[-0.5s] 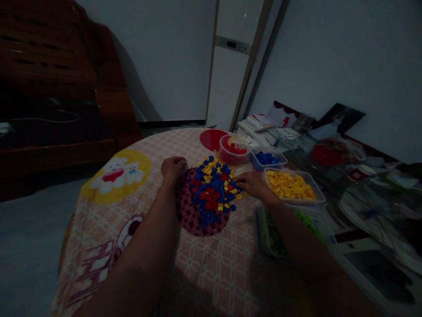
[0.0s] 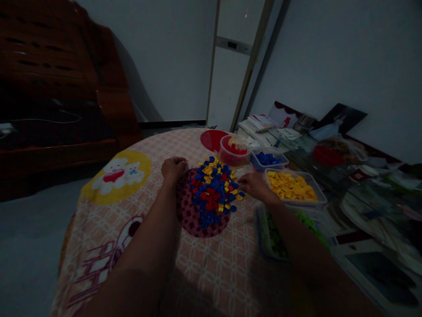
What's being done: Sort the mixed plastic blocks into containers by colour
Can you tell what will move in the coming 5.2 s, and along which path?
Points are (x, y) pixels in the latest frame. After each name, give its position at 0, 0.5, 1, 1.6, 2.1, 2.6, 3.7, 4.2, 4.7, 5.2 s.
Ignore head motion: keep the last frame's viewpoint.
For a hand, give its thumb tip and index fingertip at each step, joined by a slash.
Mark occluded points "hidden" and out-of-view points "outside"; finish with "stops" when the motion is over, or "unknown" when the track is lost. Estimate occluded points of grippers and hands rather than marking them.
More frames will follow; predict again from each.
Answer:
right hand: (241, 186)/(237, 185) (264, 165)/(262, 158) (250, 173)/(245, 171) (250, 171)/(248, 161) (240, 179)/(235, 178) (239, 189)/(234, 186) (266, 165)/(267, 156) (240, 190)/(239, 189) (241, 195)/(241, 196) (243, 182)/(241, 183)

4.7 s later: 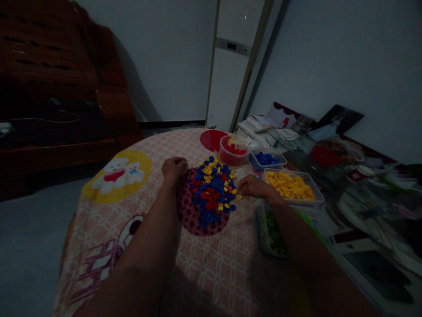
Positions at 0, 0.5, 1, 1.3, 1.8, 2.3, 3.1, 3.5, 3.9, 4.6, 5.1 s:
long blue block: hidden hidden hidden hidden hidden hidden (233, 178) (233, 177) (239, 169) hidden hidden
right hand: (241, 194)/(240, 195) (242, 181)/(241, 182) (258, 165)/(257, 159) (240, 180)/(235, 179) (244, 182)/(237, 181) (240, 182)/(238, 185) (235, 184)/(233, 179) (237, 182)/(236, 181) (245, 173)/(242, 173) (257, 166)/(255, 164) (240, 185)/(237, 182)

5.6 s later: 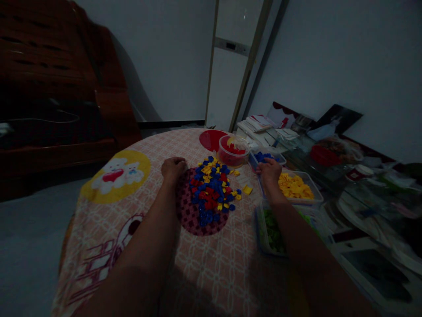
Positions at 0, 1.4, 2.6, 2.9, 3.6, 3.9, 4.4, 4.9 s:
left hand: (184, 162)/(184, 160) (183, 163)/(183, 161) (184, 163)/(184, 160) (184, 163)/(184, 161) (184, 163)/(185, 161) (183, 163)/(184, 161) (188, 165)/(188, 162) (249, 181)/(252, 178)
right hand: (259, 163)/(261, 157) (246, 173)/(244, 171) (237, 183)/(229, 180) (239, 181)/(233, 181) (246, 169)/(241, 169) (261, 194)/(259, 198) (266, 198)/(262, 203) (277, 196)/(271, 198)

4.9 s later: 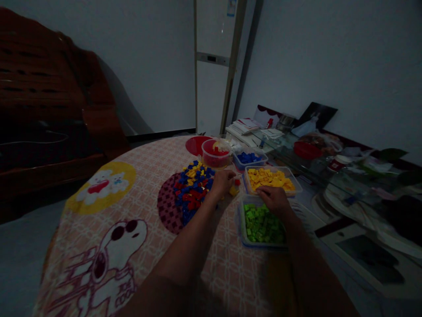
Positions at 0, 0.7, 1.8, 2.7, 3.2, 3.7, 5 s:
large yellow block: (233, 189) (242, 182) hidden hidden hidden hidden hidden
left hand: (231, 180)/(235, 177) (239, 182)/(241, 182) (227, 187)/(229, 186) (247, 188)/(256, 188) (245, 189)/(254, 192) (245, 189)/(254, 191) (221, 182)/(223, 180)
right hand: (257, 192)/(253, 194) (264, 187)/(261, 192) (268, 184)/(265, 189) (263, 183)/(256, 176) (264, 189)/(260, 181) unknown

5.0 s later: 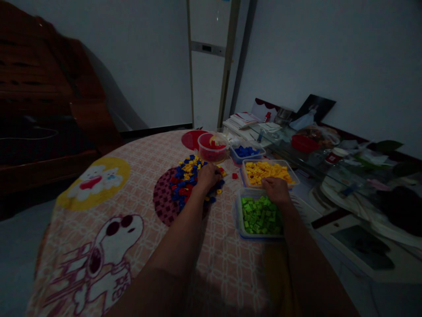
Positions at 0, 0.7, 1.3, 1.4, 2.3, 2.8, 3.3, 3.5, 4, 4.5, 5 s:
small yellow block: (219, 191) (219, 191) (219, 191) (219, 191) (219, 191) (219, 191) (219, 191) (219, 191) (218, 192) (234, 180) hidden
yellow block: (224, 173) (225, 174) (250, 165) hidden hidden hidden hidden hidden hidden hidden hidden
left hand: (218, 176)/(220, 174) (223, 173)/(223, 174) (250, 175)/(252, 168) (248, 174)/(251, 168) (224, 178)/(226, 176) (245, 176)/(247, 171) (223, 170)/(226, 171) (219, 181)/(219, 185) (218, 190)/(223, 189) (234, 182)/(237, 180) (225, 165)/(229, 160)

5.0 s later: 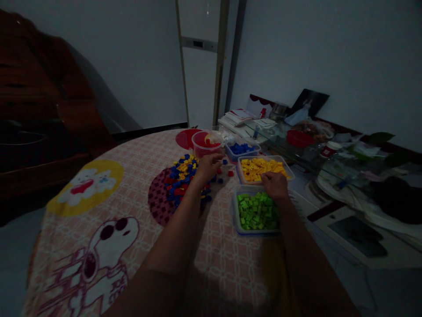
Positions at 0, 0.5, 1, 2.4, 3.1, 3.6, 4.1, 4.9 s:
pile of mixed blocks: (187, 180) (192, 185) (195, 182) (201, 183) (201, 183) (201, 187) (204, 186) (209, 184)
left hand: (221, 163)/(225, 158) (182, 170)/(179, 167) (213, 173)/(215, 162) (203, 164)/(204, 160) (198, 161)/(197, 160) (216, 173)/(220, 168) unknown

